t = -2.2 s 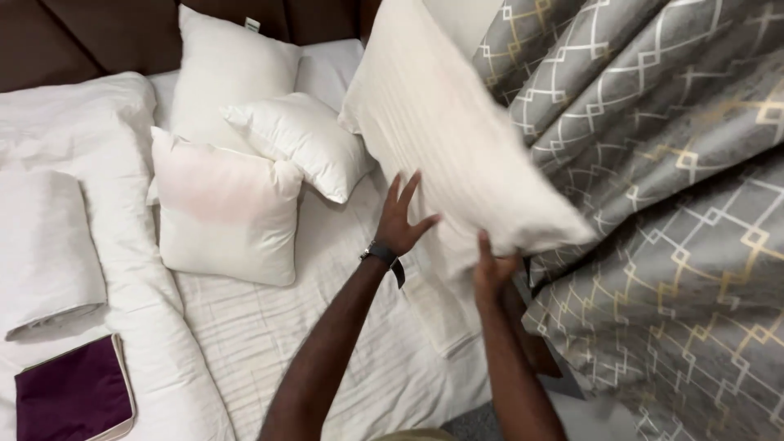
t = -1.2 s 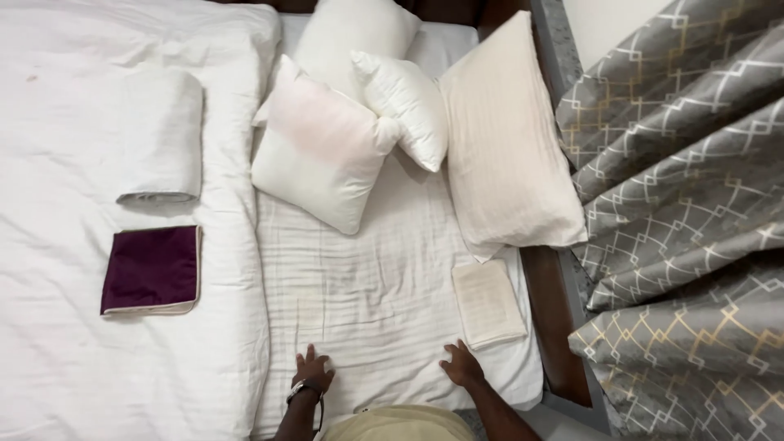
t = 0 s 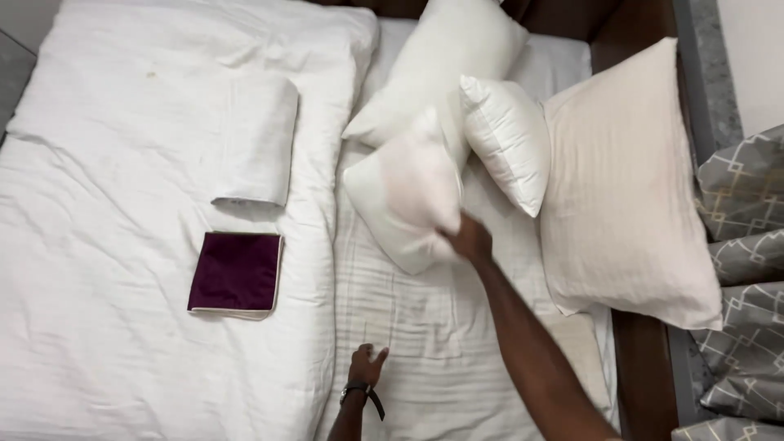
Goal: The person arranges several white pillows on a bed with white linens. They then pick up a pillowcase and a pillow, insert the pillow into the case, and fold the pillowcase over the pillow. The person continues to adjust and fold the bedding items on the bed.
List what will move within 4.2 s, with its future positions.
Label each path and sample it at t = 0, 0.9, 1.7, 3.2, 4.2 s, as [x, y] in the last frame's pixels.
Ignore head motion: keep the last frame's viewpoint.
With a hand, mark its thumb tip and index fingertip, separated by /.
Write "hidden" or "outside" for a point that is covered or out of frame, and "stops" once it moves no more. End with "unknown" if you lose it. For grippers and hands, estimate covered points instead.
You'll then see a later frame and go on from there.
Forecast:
square white cushion with pink stain: [407, 196] [117, 317] [115, 274] stops
small square white cushion: [507, 141] [507, 141] [507, 141] [450, 349] [107, 219]
left hand: [388, 346]/[370, 347] outside/[94, 430] [346, 386]/[325, 355] [403, 394]/[392, 385] [224, 333]/[212, 338]
right hand: [434, 230]/[452, 216] [217, 340]/[229, 291] [467, 345]/[475, 344] [480, 401]/[488, 397] [406, 371]/[413, 355]

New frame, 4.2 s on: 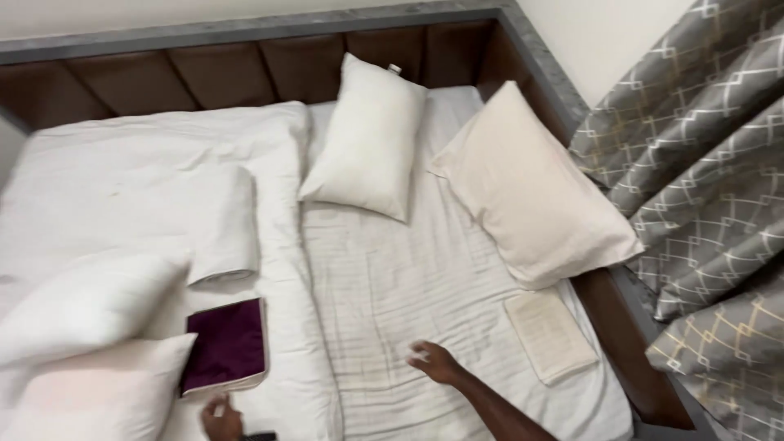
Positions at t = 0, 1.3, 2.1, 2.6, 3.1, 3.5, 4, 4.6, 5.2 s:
small square white cushion: [86, 306] hidden [96, 269] stops
rectangular off-white pillow: [368, 140] [384, 96] [383, 130] [380, 208] [449, 240] [490, 211] stops
cream striped pillowcase: [550, 334] [550, 334] [550, 334] [550, 334] [550, 334] [550, 334] [520, 296] [403, 278] [426, 306]
left hand: [227, 385]/[216, 396] [385, 169]/[382, 179] unknown
right hand: [407, 359]/[411, 346] [435, 312]/[463, 272] [410, 289]/[414, 249] [411, 250]/[409, 248] [464, 239]/[469, 230] [499, 358]/[511, 340] [518, 320]/[521, 319] [446, 338]/[442, 332] [451, 311]/[446, 307]

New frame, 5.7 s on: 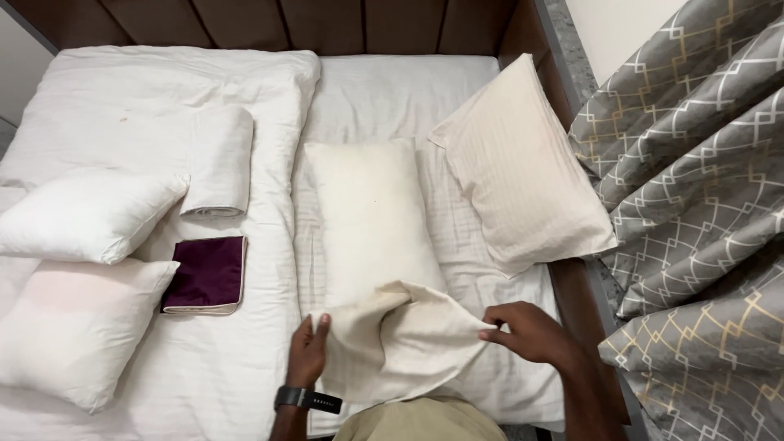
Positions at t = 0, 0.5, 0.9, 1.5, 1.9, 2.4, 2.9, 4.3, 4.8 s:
cream striped pillowcase: [394, 343] [390, 285] [380, 265] [381, 263] [377, 263] [417, 296] [416, 313] [403, 314] [395, 345]
left hand: [328, 315]/[332, 312] [290, 242]/[287, 239] [360, 343]/[350, 320] [370, 334]/[368, 324] [382, 325]/[367, 288] [333, 329]/[337, 313] [379, 323]/[366, 296] [383, 311]/[380, 315] [235, 338]/[232, 338]
right hand: [477, 337]/[494, 331] [513, 252]/[511, 247] [418, 320]/[430, 301] [430, 301]/[440, 303] [414, 297]/[410, 289] [489, 268]/[488, 257] [462, 253]/[466, 247] [437, 287]/[432, 289] [569, 300]/[564, 303]

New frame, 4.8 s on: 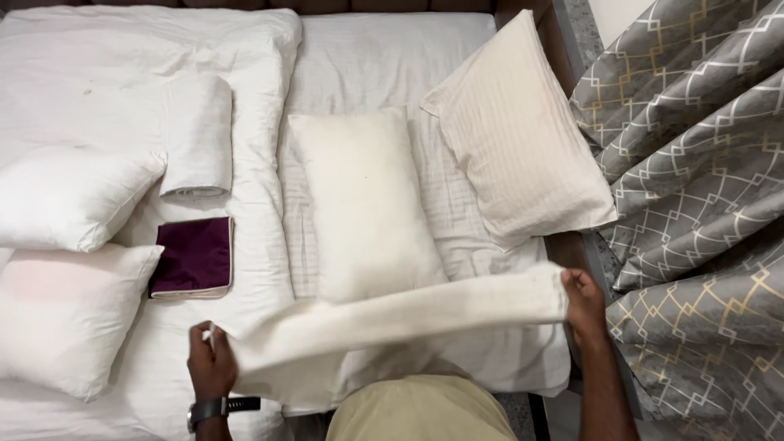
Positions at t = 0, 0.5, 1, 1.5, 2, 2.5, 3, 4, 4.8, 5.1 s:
rectangular off-white pillow: [365, 206] [365, 206] [365, 206] [388, 250] [443, 272] [470, 263] [470, 263] [470, 263] [470, 263] [436, 224]
cream striped pillowcase: [386, 325] [351, 212] [349, 178] [349, 178] [388, 217] [389, 206] [387, 239] [334, 235] [318, 128] [345, 139]
left hand: [219, 326]/[216, 326] [200, 101]/[152, 91] [371, 302]/[352, 264] [357, 308]/[342, 283] [398, 292]/[395, 289] [401, 284]/[404, 279] [347, 305]/[356, 308] [184, 227]/[177, 227] [309, 255]/[296, 244] [370, 295]/[359, 282]
right hand: [561, 273]/[556, 275] [481, 190]/[477, 192] [428, 271]/[441, 276] [448, 262]/[451, 265] [523, 279]/[533, 280] [415, 275]/[415, 268] [434, 230]/[460, 199] [452, 158]/[465, 172] [457, 227]/[473, 211] [464, 244]/[492, 221]

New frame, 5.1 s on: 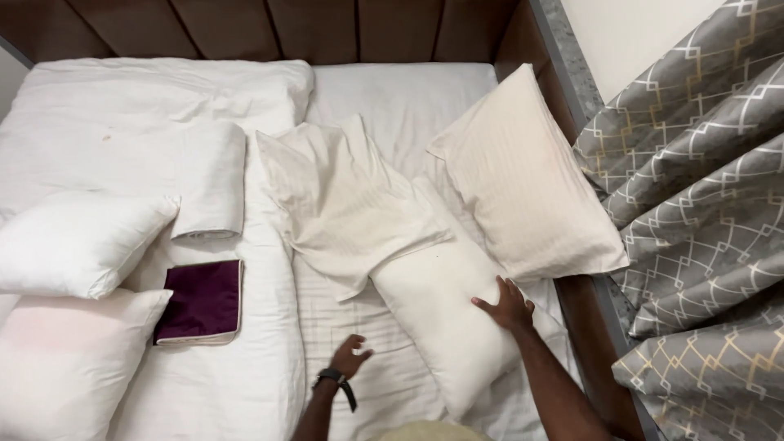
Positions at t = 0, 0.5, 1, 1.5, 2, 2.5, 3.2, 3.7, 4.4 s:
rectangular off-white pillow: [447, 300] [453, 273] [461, 289] [468, 283] [461, 313] [470, 380] [476, 382] [482, 393] [463, 381]
cream striped pillowcase: [349, 206] [349, 206] [349, 206] [355, 195] [347, 223] [315, 272] [319, 280] [332, 264] [400, 288]
left hand: [374, 351]/[363, 336] [447, 353]/[416, 305] [397, 340]/[387, 331] [337, 273]/[337, 269] [307, 229]/[312, 237] [284, 227]/[286, 237] [323, 313]/[314, 311] [337, 275]/[329, 275] [364, 304]/[361, 317]
right hand: [472, 302]/[501, 277] [446, 281]/[483, 251] [471, 311]/[497, 281] [417, 329]/[426, 289] [443, 327]/[441, 328] [502, 414]/[496, 407] [417, 396]/[410, 381] [467, 386]/[467, 377] [455, 384]/[455, 357]

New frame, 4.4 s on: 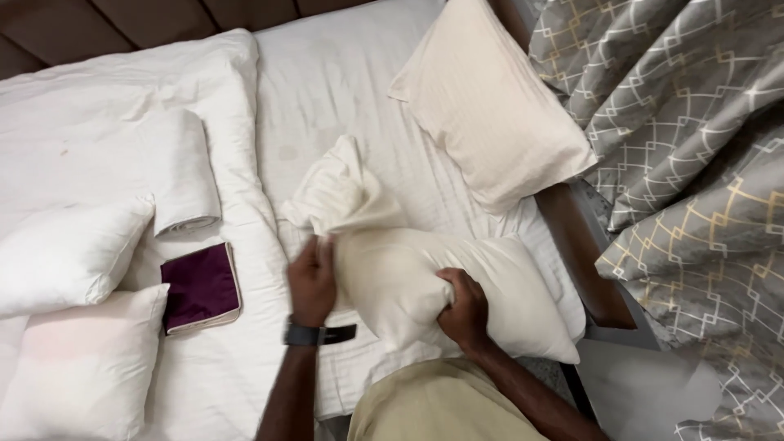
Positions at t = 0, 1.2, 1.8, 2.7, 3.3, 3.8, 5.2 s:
rectangular off-white pillow: [447, 292] [441, 298] [446, 304] [479, 209] [404, 261] [389, 282] [340, 296]
cream striped pillowcase: [343, 198] [315, 243] [353, 255] [372, 88] [358, 192] [438, 212] [378, 243]
left hand: [337, 241]/[338, 254] [365, 309]/[361, 305] [383, 348]/[381, 350] [407, 291]/[370, 253] [342, 251]/[308, 234] [357, 222]/[362, 209] [310, 282]/[308, 267]
right hand: [445, 299]/[439, 274] [358, 290]/[359, 262] [434, 238]/[440, 228] [420, 183]/[438, 165] [461, 227]/[449, 214] [482, 270]/[478, 249] [457, 150]/[456, 142]

